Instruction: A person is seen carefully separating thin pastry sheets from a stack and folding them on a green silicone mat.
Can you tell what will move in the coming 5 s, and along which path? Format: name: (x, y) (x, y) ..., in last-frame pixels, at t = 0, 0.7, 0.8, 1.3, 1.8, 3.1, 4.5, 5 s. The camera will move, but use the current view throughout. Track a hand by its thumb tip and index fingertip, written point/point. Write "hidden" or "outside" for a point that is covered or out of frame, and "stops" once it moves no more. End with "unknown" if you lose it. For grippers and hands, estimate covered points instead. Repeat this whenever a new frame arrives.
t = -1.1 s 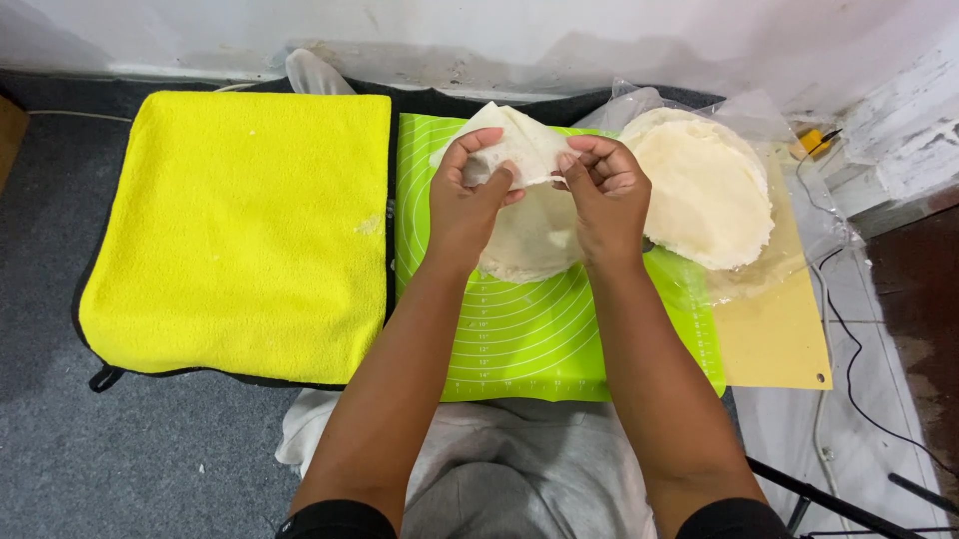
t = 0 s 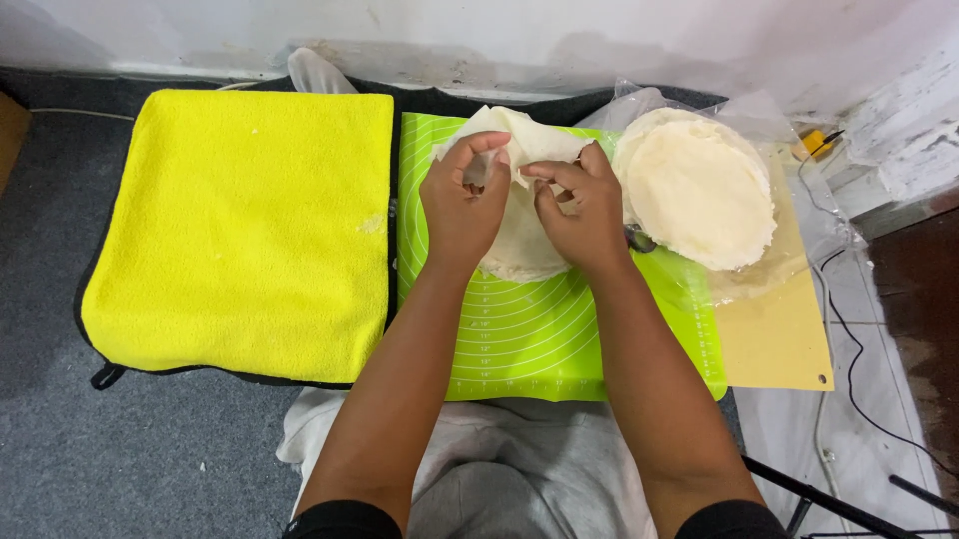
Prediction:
thin white pastry sheet: (502, 136) (495, 142) (496, 142) (489, 142) (492, 144) (496, 139) (460, 141) (481, 148)
thin white pastry sheet: hidden hidden hidden hidden hidden hidden (544, 135) (548, 157)
left hand: (501, 160)/(506, 140) (492, 151)/(486, 127) (490, 151)/(485, 127) (474, 143)/(468, 120) (474, 144)/(467, 118) (497, 146)/(399, 102) (479, 149)/(395, 98) (502, 159)/(421, 102)
right hand: (546, 186)/(527, 165) (523, 195)/(527, 189) (523, 195)/(527, 189) (517, 191)/(526, 189) (542, 189)/(535, 150) (575, 156)/(575, 137) (588, 150)/(586, 131) (552, 167)/(566, 134)

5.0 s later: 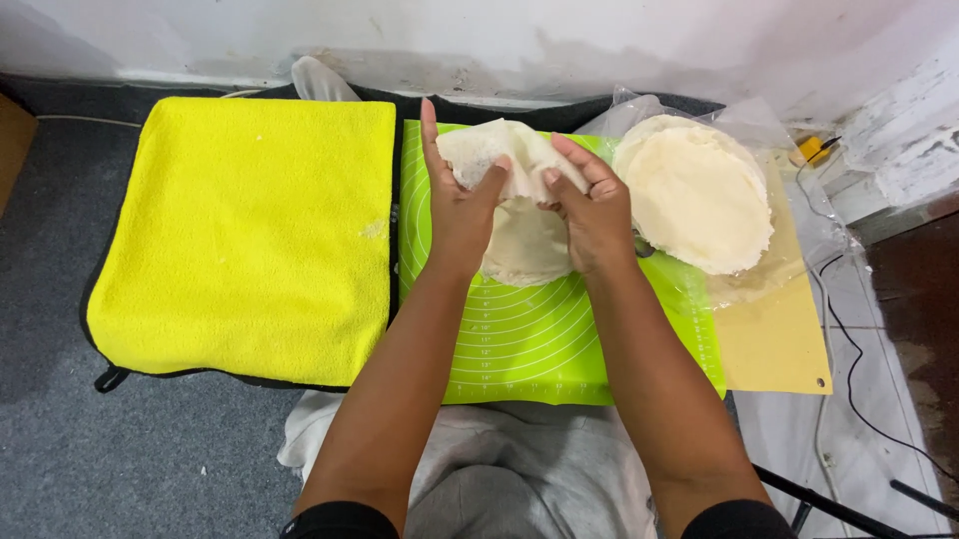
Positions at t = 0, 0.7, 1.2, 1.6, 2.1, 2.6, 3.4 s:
thin white pastry sheet: (479, 153) (446, 137) (419, 136) (402, 164) (422, 176) (438, 169) (491, 192)
thin white pastry sheet: (545, 162) (560, 139) (566, 139) (564, 150) (544, 174) (585, 103) hidden
left hand: (501, 163)/(420, 108) (463, 147)/(375, 98) (424, 135)/(369, 106) (363, 143)/(343, 109) (355, 165)/(353, 87) (374, 166)/(367, 109) (438, 167)/(441, 84)
right hand: (550, 171)/(564, 138) (588, 159)/(595, 128) (595, 156)/(607, 126) (607, 152)/(614, 124) (536, 174)/(510, 195) (598, 101)/(581, 89) (779, 184)/(785, 150)

